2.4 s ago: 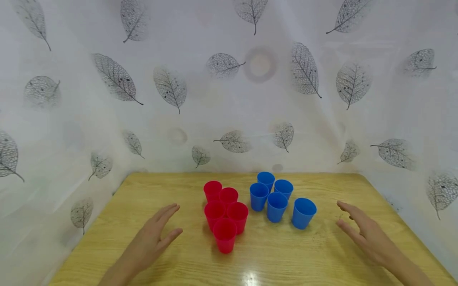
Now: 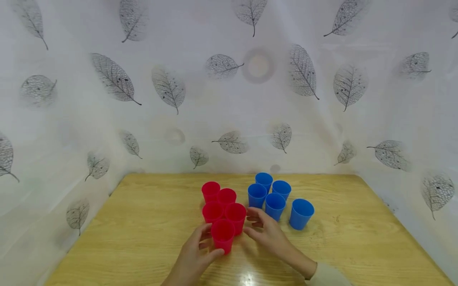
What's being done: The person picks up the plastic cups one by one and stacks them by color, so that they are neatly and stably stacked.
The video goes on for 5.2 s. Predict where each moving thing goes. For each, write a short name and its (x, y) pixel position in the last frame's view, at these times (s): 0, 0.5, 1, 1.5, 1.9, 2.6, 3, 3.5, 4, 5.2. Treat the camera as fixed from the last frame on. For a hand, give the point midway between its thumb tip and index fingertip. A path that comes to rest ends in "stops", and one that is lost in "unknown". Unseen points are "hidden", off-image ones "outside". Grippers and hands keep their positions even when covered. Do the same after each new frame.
red plastic cup: (236, 218) (236, 217) (236, 217) (237, 219) (240, 226) (248, 240) (251, 247) (251, 249) (251, 249) (251, 254)
red plastic cup: (223, 236) (223, 236) (224, 235) (224, 237) (220, 240) (216, 245) (213, 243) (203, 229) (201, 213) (249, 225)
left hand: (219, 237) (223, 236) (223, 234) (223, 236) (219, 237) (217, 240) (214, 239) (204, 226) (202, 211) (249, 220)
right hand: (243, 219) (238, 217) (235, 216) (235, 217) (239, 224) (244, 238) (247, 245) stops

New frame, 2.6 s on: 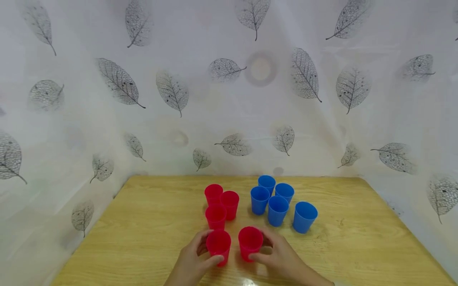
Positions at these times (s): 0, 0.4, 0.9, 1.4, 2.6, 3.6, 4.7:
red plastic cup: (250, 243) (253, 250) (253, 252) (254, 252) (253, 257) (253, 262) (253, 262)
red plastic cup: (219, 247) (216, 246) (206, 231) (204, 215) (252, 227) (255, 239) (254, 247)
left hand: (220, 242) (216, 242) (207, 228) (205, 213) (252, 222) (256, 234) (253, 239)
right hand: (247, 241) (250, 248) stops

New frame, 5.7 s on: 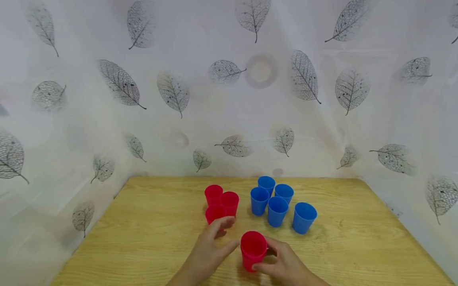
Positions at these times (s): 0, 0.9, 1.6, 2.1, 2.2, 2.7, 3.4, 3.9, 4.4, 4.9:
red plastic cup: (253, 248) (254, 248) (253, 248) (253, 247) (253, 247) (253, 247) (253, 248) (253, 252) (254, 256) (254, 260)
red plastic cup: (213, 215) (216, 220) (216, 219) (215, 221) (216, 220) (224, 216) (241, 216) (250, 229) (253, 234) (254, 240)
left hand: (238, 230) (213, 214) (217, 214) (217, 216) (218, 215) (227, 211) (244, 210) (254, 222) (257, 228) (258, 235)

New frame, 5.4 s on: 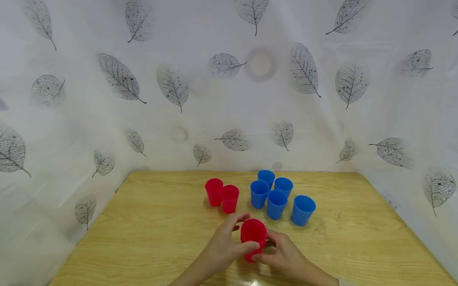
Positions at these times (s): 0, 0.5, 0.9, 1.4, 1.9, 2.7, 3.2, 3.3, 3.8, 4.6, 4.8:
red plastic cup: (229, 199) (229, 199) (229, 199) (227, 196) (228, 196) (228, 195) (225, 196) (224, 195) (225, 192) (244, 196) (246, 200)
left hand: (255, 228) (225, 203) (220, 198) (224, 199) (227, 196) (227, 195) (228, 195) (227, 194) (227, 192) (249, 201) (252, 204)

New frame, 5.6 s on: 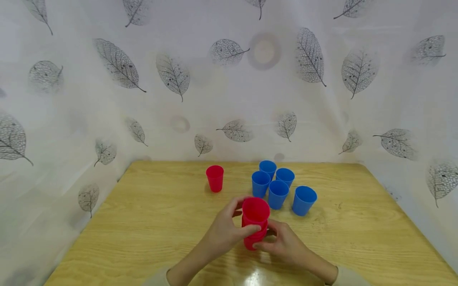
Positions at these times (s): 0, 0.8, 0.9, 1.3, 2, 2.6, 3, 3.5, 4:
left hand: (257, 211) (242, 195) (235, 189) (207, 173) (211, 173) (213, 173) (214, 173) (219, 171) (225, 173)

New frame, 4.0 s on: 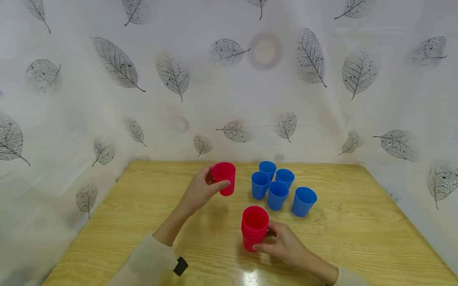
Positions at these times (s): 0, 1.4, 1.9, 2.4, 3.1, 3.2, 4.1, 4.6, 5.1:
red plastic cup: (253, 244) (253, 244) (254, 244) (253, 244) (253, 245) (253, 245) (253, 245) (253, 244) (291, 239)
red plastic cup: (254, 238) (254, 237) (254, 238) (254, 238) (254, 239) (254, 239) (254, 239) (254, 238) (293, 234)
red plastic cup: (255, 232) (255, 232) (255, 233) (255, 234) (255, 235) (255, 235) (254, 233) (254, 232) (295, 228)
red plastic cup: (255, 222) (255, 224) (255, 228) (256, 230) (257, 230) (257, 231) (255, 228) (255, 227) (297, 224)
red plastic cup: (224, 178) (254, 196) (257, 207) (256, 213) (256, 218) (257, 219) (256, 217) (257, 216) (300, 214)
left hand: (225, 174) (256, 193) (259, 203) (257, 209) (256, 213) (256, 214) (239, 200) (231, 196) (238, 186)
right hand: (251, 237) (252, 237) (252, 237) (251, 236) (251, 236) (251, 236) (252, 237) (253, 236) (293, 233)

